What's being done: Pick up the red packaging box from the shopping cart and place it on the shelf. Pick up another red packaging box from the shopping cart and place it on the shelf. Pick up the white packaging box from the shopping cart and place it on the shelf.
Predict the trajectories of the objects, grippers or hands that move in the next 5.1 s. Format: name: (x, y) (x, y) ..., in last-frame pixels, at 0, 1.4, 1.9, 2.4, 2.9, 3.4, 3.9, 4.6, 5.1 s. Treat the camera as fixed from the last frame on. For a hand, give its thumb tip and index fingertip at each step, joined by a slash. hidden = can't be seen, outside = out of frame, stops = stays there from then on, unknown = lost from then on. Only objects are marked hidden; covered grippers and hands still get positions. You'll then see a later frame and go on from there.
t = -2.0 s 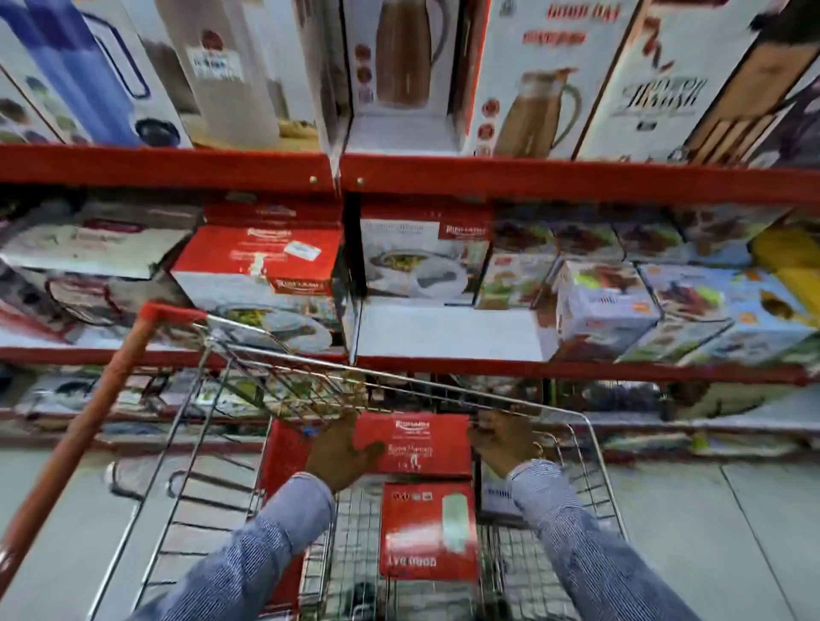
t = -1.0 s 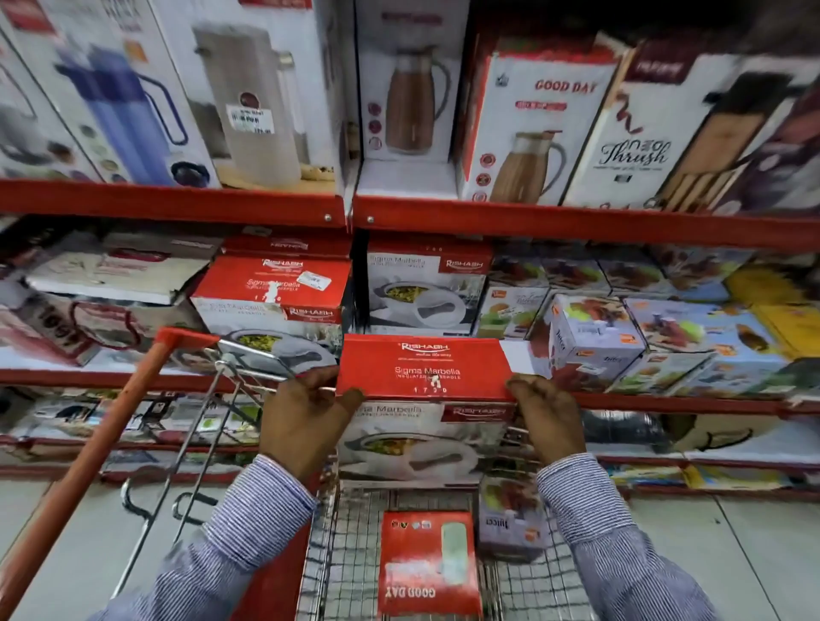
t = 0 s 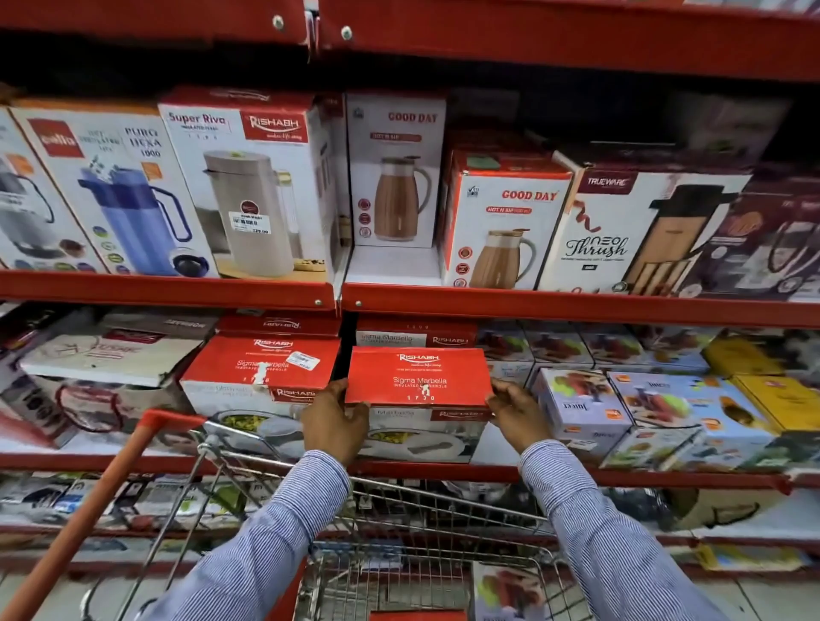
red and white Good Day flask box: (418, 616) (414, 614) (409, 465) (401, 202) (398, 165) (389, 184) (396, 193) (392, 203) (392, 203)
small white juicer box: (509, 593) (509, 593) (509, 593) (509, 593) (509, 593) (509, 593) (509, 593) (509, 593) (516, 609)
left hand: (365, 401)/(347, 377) (388, 590)/(380, 589) (343, 427)/(338, 372) (321, 184)/(309, 100) (340, 166)/(303, 90) (339, 110)/(331, 93) (396, 160)/(354, 101) (471, 490)/(454, 427) outside/(471, 576)
right hand: (485, 397)/(478, 384) (473, 548)/(462, 564) (483, 383)/(480, 355) (496, 169)/(495, 130) (470, 154)/(470, 114) (441, 138)/(454, 106) (448, 143)/(457, 104) (533, 484)/(543, 430) (543, 612)/(549, 580)

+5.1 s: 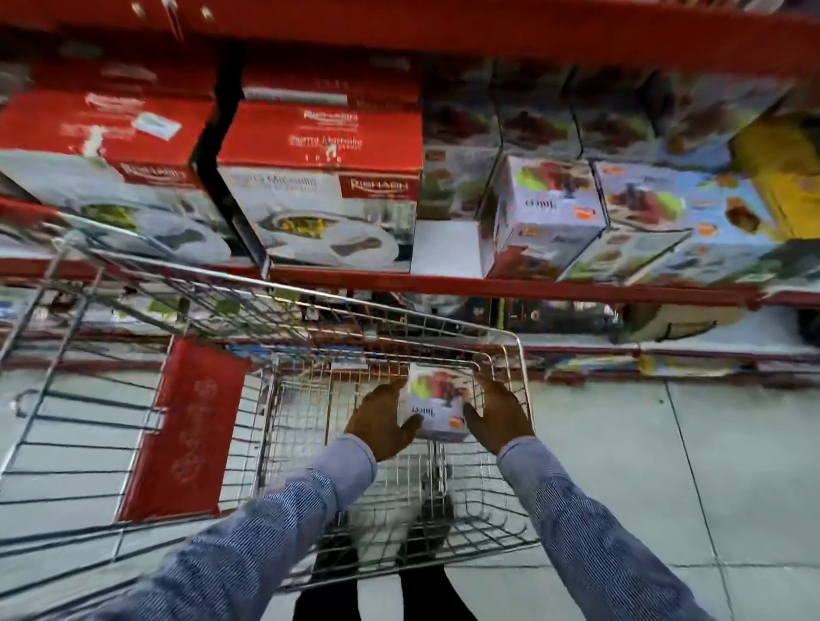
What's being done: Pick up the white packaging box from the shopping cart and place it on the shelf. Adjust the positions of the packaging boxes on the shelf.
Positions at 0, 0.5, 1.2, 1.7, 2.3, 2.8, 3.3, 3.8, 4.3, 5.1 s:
red and white Rishabh casserole box: (327, 183) (327, 183) (327, 183) (327, 183) (327, 183) (327, 183) (327, 183) (327, 183) (330, 181) (297, 171)
small white juicer box: (438, 402) (441, 400) (489, 272) (509, 194) (480, 203) (478, 186) (474, 196) (472, 196) (463, 199) (463, 199)
left hand: (422, 414)/(400, 376) (435, 411)/(425, 404) (445, 292)/(430, 262) (456, 243)/(446, 189) (439, 265)/(427, 214) (468, 241)/(443, 202) (444, 244)/(425, 212) (442, 242)/(423, 215) (273, 224)/(225, 189) (154, 35)/outside
right hand: (464, 405)/(480, 380) (462, 408)/(458, 397) (530, 274)/(530, 244) (548, 221)/(551, 190) (515, 238)/(517, 210) (500, 213)/(508, 196) (491, 227)/(499, 144) (490, 230)/(494, 146) (389, 212)/(418, 173) (370, 65)/(385, 3)

